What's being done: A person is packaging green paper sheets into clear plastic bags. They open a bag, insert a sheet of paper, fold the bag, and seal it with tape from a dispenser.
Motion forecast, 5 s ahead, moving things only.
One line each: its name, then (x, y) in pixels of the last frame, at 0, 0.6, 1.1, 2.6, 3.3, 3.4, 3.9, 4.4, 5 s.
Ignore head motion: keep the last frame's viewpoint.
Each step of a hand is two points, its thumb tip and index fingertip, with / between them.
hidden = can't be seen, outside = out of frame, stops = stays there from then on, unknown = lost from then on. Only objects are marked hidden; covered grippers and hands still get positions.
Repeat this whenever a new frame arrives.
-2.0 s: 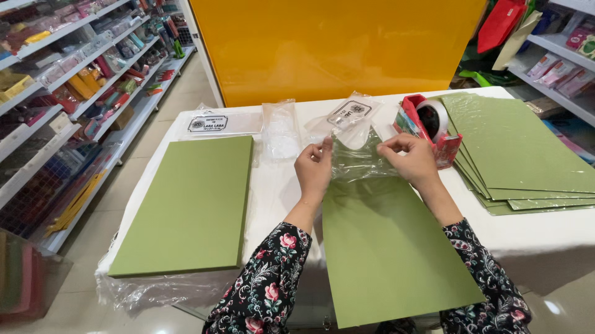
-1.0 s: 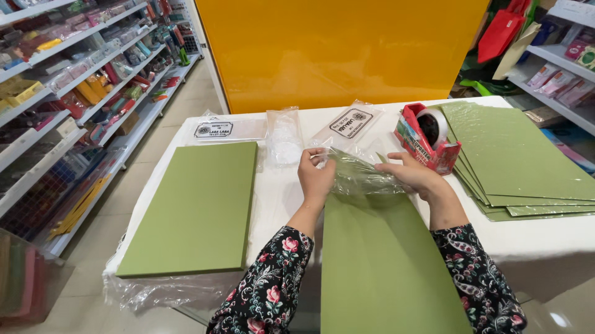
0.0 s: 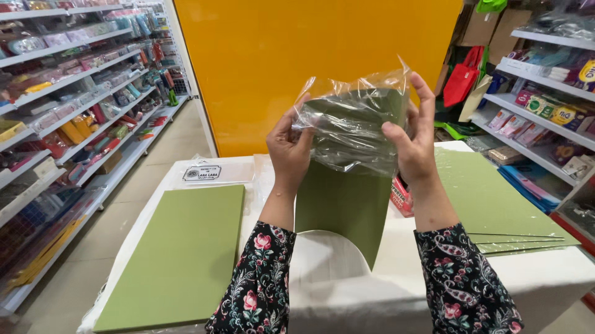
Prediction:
clear plastic bag: (351, 122) (355, 138) (363, 143) (354, 145) (354, 152) (353, 152) (355, 157) (352, 164) (353, 165)
left hand: (319, 120)/(306, 96) (298, 131)/(316, 137) (339, 136)/(325, 117) (289, 147)/(305, 140) (286, 151)/(303, 147) (286, 151)/(304, 146) (288, 149)/(276, 114) (281, 116)/(284, 131) (278, 118)/(290, 134)
right hand: (383, 128)/(412, 79) (383, 138)/(416, 104) (384, 129)/(421, 121) (390, 137)/(416, 147) (416, 154)/(407, 167) (414, 159)/(406, 171) (405, 147)/(428, 119) (430, 120)/(415, 138) (437, 122)/(417, 157)

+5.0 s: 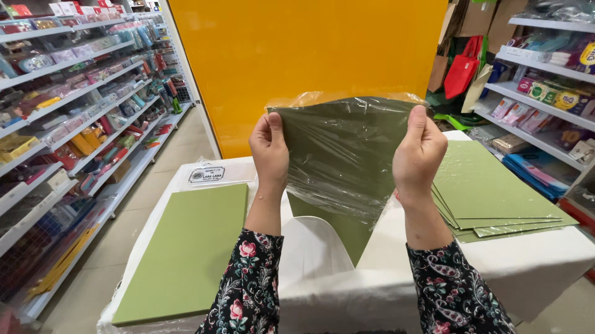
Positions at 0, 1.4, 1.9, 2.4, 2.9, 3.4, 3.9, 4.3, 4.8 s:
green paper sheet: (342, 169) (345, 171) (351, 170) (343, 213) (342, 219) (345, 228) (348, 241) (348, 237) (343, 238)
clear plastic bag: (344, 156) (345, 166) (349, 167) (339, 208) (336, 214) (339, 223) (340, 239) (340, 236) (336, 238)
left hand: (271, 115)/(284, 130) (301, 176)/(303, 183) (314, 194)/(313, 200) (261, 175)/(281, 175) (277, 193)/(247, 186) (317, 215)/(306, 196) (318, 218)/(308, 203) (316, 218)/(305, 205) (314, 224)/(301, 209)
right hand: (421, 111)/(404, 145) (363, 182)/(390, 165) (354, 234)/(364, 215) (385, 212)/(383, 192) (388, 206)/(388, 176) (398, 224)/(384, 194) (401, 198)/(397, 195) (382, 203)/(394, 215) (379, 194)/(394, 187)

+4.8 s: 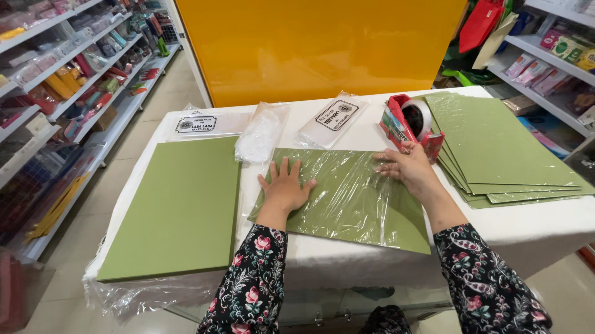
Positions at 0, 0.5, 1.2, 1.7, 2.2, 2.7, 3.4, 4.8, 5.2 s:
green paper sheet: (342, 195) (343, 190) (335, 182) (335, 179) stops
clear plastic bag: (335, 194) (338, 190) (332, 182) (335, 179) stops
left hand: (312, 179)/(298, 162) (310, 186)/(288, 164) (305, 177)/(282, 162) (301, 177)/(279, 163) (302, 176)/(279, 163) (302, 176)/(278, 163) (308, 178)/(278, 164) (324, 229)/(318, 211) (319, 219)/(316, 217)
right hand: (385, 149)/(402, 142) (409, 147)/(427, 137) (386, 186)/(400, 167) (419, 195)/(437, 164) (412, 204)/(416, 203) (404, 199)/(412, 200) (414, 188)/(419, 192) (410, 190)/(433, 171) (415, 192)/(431, 176)

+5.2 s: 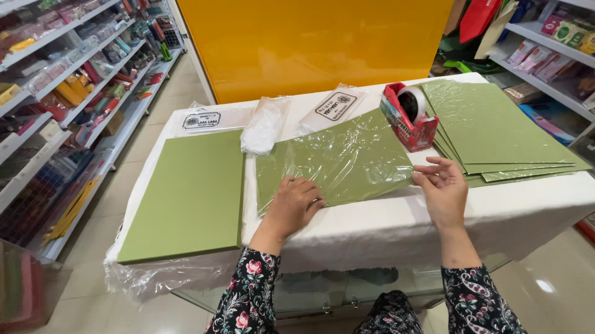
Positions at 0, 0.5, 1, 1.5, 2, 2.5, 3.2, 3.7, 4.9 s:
left hand: (322, 204)/(319, 202) (317, 188)/(312, 189) (318, 187)/(314, 188) (313, 201)/(308, 194) (314, 201)/(306, 199) (298, 207)/(293, 201) (289, 206)/(285, 200) (287, 209)/(286, 211) (293, 212)/(294, 214)
right hand: (413, 175)/(429, 159) (392, 186)/(397, 172) (408, 179)/(418, 162) (417, 172)/(420, 167) (413, 179)/(423, 151) (411, 169)/(415, 162) (419, 169)/(418, 162) (428, 184)/(422, 151) (419, 185)/(433, 157)

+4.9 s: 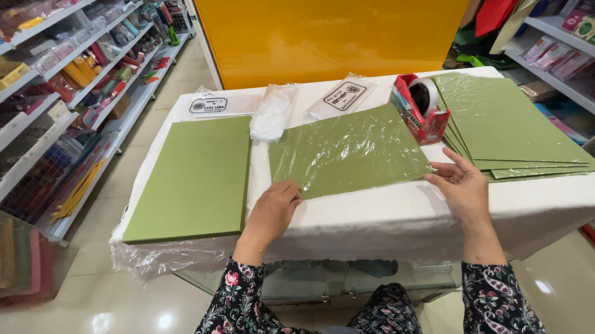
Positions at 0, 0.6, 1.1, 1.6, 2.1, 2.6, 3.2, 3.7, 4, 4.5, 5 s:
green paper sheet: (349, 153) (347, 154) (350, 155) (351, 157) (352, 166) (358, 172) (358, 171) (357, 164) (347, 168) stops
clear plastic bag: (352, 153) (351, 154) (355, 155) (357, 157) (360, 166) (366, 172) (364, 171) (361, 163) (352, 167) stops
left hand: (297, 200)/(298, 201) (290, 198)/(288, 202) (295, 202)/(293, 206) (300, 208)/(295, 209) (300, 217)/(294, 217) (318, 223)/(308, 199) (273, 144)/(268, 137) (281, 144)/(278, 142) (285, 180)/(286, 169) (286, 180)/(286, 167) (281, 184)/(281, 164)
right hand: (426, 178)/(442, 151) (436, 171)/(438, 161) (436, 170)/(443, 156) (419, 153)/(428, 141) (415, 153)/(422, 141) (428, 153)/(431, 142) (423, 160)/(427, 148) (414, 150)/(419, 139) (405, 144)/(411, 138) (400, 137)/(408, 138) (412, 135)/(412, 137)

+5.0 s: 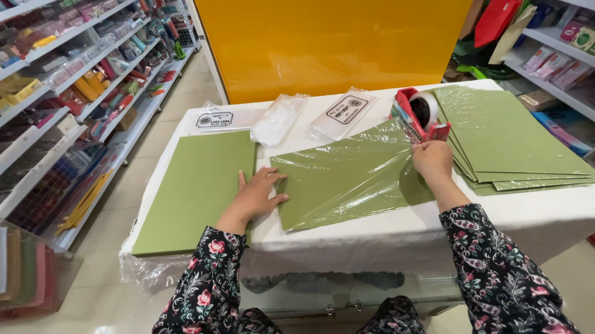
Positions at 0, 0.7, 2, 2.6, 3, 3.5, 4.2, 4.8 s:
left hand: (287, 198)/(286, 178) (299, 212)/(297, 189) (300, 213)/(302, 189) (297, 213)/(304, 188) (305, 218)/(305, 201) (299, 222)/(295, 223) (298, 222)/(293, 229) (285, 224)/(297, 227)
right hand: (415, 148)/(415, 150) (409, 160)/(408, 155) (436, 198)/(442, 167) (437, 187)/(463, 162) (437, 179)/(458, 156) (435, 180)/(452, 155) (437, 190)/(449, 162) (438, 187)/(442, 162)

